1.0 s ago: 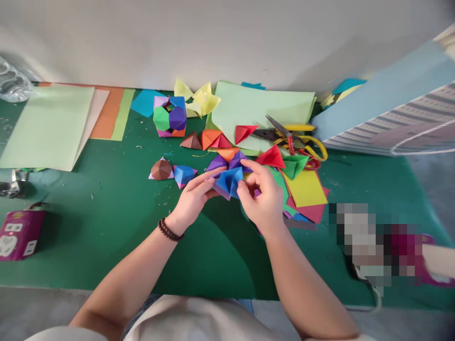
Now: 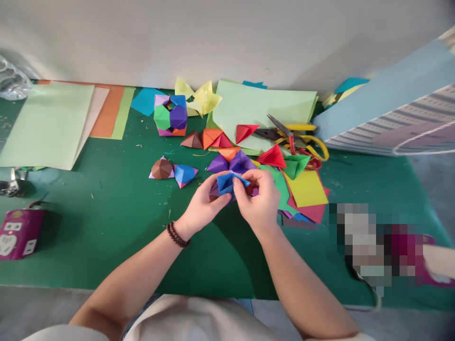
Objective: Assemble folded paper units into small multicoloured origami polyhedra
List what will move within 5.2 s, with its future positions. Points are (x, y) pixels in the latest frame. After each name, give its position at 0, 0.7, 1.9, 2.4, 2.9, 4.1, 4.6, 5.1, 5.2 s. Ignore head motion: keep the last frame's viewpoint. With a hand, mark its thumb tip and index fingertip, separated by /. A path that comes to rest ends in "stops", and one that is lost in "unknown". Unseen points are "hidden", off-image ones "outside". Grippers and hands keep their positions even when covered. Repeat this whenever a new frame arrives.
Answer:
left hand: (234, 196)/(231, 174) (225, 188)/(221, 173) (227, 190)/(222, 189) (229, 184)/(225, 181) (224, 177)/(228, 178) (233, 191)/(228, 184) (231, 194)/(231, 180) (217, 191)/(224, 184) (218, 190)/(225, 187)
right hand: (235, 180)/(242, 180) (232, 180)/(233, 170) (232, 181)/(230, 179) (239, 177)/(232, 168) (235, 183)/(229, 175) (232, 180)/(230, 173) (233, 181)/(235, 178) (226, 185)/(221, 178) (226, 185)/(221, 179)

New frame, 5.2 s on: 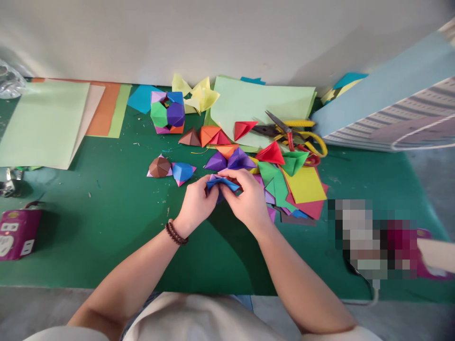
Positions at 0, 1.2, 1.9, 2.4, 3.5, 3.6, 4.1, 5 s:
left hand: (216, 188)/(223, 185) (216, 187)/(222, 184) (217, 188)/(222, 188) (217, 177)/(224, 189) (216, 191)/(224, 184) (217, 193)/(226, 187) (215, 188)/(219, 180) (212, 180)/(213, 181)
right hand: (224, 183)/(218, 176) (226, 181)/(220, 175) (225, 181)/(218, 177) (234, 176)/(231, 173) (228, 182)/(226, 181) (228, 182)/(226, 183) (222, 187)/(219, 180) (218, 191)/(214, 175)

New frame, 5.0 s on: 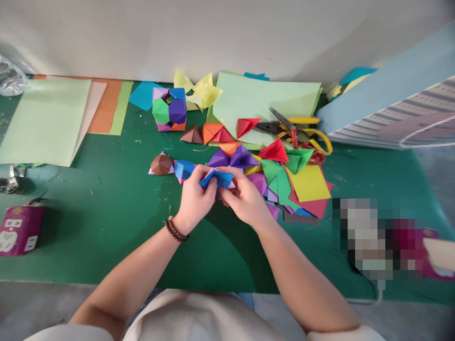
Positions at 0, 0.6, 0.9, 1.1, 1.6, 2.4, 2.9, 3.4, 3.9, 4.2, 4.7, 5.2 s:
blue and lilac folded paper unit: (218, 179) (224, 192) (225, 192) (225, 192) (224, 193) (224, 193) (228, 197) (225, 196) (220, 196) (219, 193) (218, 190) (214, 190)
left hand: (214, 178)/(215, 178) (220, 188)/(220, 189) (225, 185)/(223, 191) (224, 185)/(221, 194) (223, 183)/(225, 191) (222, 182)/(225, 186) (225, 187)/(231, 190) (222, 187)/(228, 189) (220, 179)/(218, 187) (219, 179)/(217, 184) (218, 175)/(216, 177) (218, 182)/(215, 177)
right hand: (220, 189)/(216, 172) (226, 182)/(224, 175) (229, 180)/(227, 178) (229, 181)/(227, 179) (229, 182)/(228, 181) (231, 182)/(229, 185) (230, 188)/(230, 187) (231, 186)/(230, 188) (223, 183)/(221, 183) (226, 180)/(224, 186) (229, 176)/(229, 184) (226, 179)/(226, 184)

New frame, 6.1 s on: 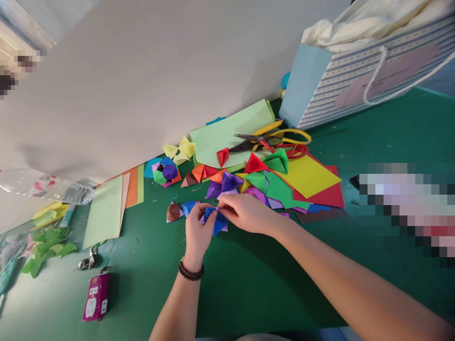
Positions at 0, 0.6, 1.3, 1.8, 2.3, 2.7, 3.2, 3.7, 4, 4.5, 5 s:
blue and lilac folded paper unit: (217, 221) (217, 223) (222, 231) (218, 216) (221, 225) (227, 232) (227, 233) (225, 232) (224, 230) (224, 218) (222, 218)
left hand: (214, 211)/(212, 208) (217, 212)/(216, 210) (223, 221)/(216, 214) (212, 209)/(215, 205) (221, 216)/(222, 213) (222, 221)/(224, 219) (221, 215)/(224, 218) (222, 216)/(224, 215) (220, 216)/(223, 216) (217, 213)/(227, 215) (215, 213)/(219, 219)
right hand: (221, 211)/(222, 214) (218, 210)/(223, 213) (224, 218)/(230, 225) (222, 208)/(230, 215) (228, 217)/(238, 224) (230, 224)/(244, 229) (230, 224)/(243, 230) (229, 223)/(242, 227) (228, 224)/(243, 227) (227, 215)/(241, 220) (226, 216)/(236, 216)

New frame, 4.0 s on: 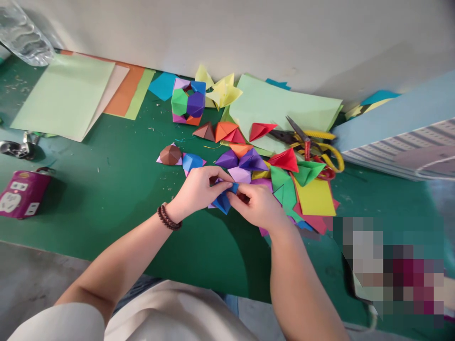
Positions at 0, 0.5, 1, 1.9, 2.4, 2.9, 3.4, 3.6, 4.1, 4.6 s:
blue and lilac folded paper unit: (223, 198) (229, 187) (226, 185) (227, 194) stops
left hand: (230, 183)/(232, 185) (225, 178)/(232, 185) (223, 177)/(222, 185) (228, 185)/(230, 186) (230, 184)/(233, 187) (229, 181)/(233, 186) stops
right hand: (229, 194)/(244, 205) (234, 186)/(248, 198) (232, 186)/(242, 192) (235, 182)/(234, 182) (239, 184)/(236, 188) (240, 187)/(230, 189) (234, 182)/(235, 185) stops

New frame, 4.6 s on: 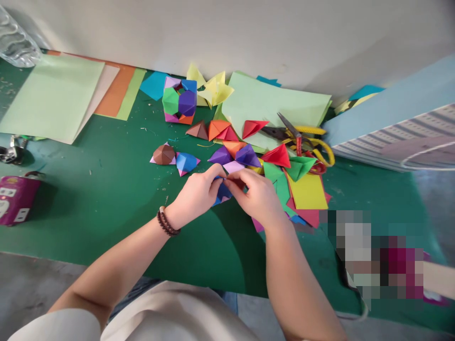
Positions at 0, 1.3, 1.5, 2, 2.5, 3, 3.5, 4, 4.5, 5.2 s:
blue and lilac folded paper unit: (223, 191) (219, 190) (218, 189) (219, 191) (220, 187) (221, 183) (222, 179) (231, 174) (223, 186) (223, 189)
left hand: (219, 180)/(225, 182) (216, 179)/(219, 179) (217, 179)/(221, 179) (218, 180)/(221, 180) (215, 179)/(221, 183) (218, 183)/(226, 186) (215, 177)/(226, 165) (224, 172)/(227, 163) (219, 178)/(229, 176) (220, 179)/(225, 179)
right hand: (227, 182)/(227, 183) (223, 183)/(222, 186) (221, 183)/(219, 183) (224, 184)/(223, 190) (225, 184)/(219, 186) (228, 183)/(221, 184) (229, 180)/(229, 189) (235, 174)/(237, 171) (227, 180)/(227, 173) (230, 181)/(225, 186)

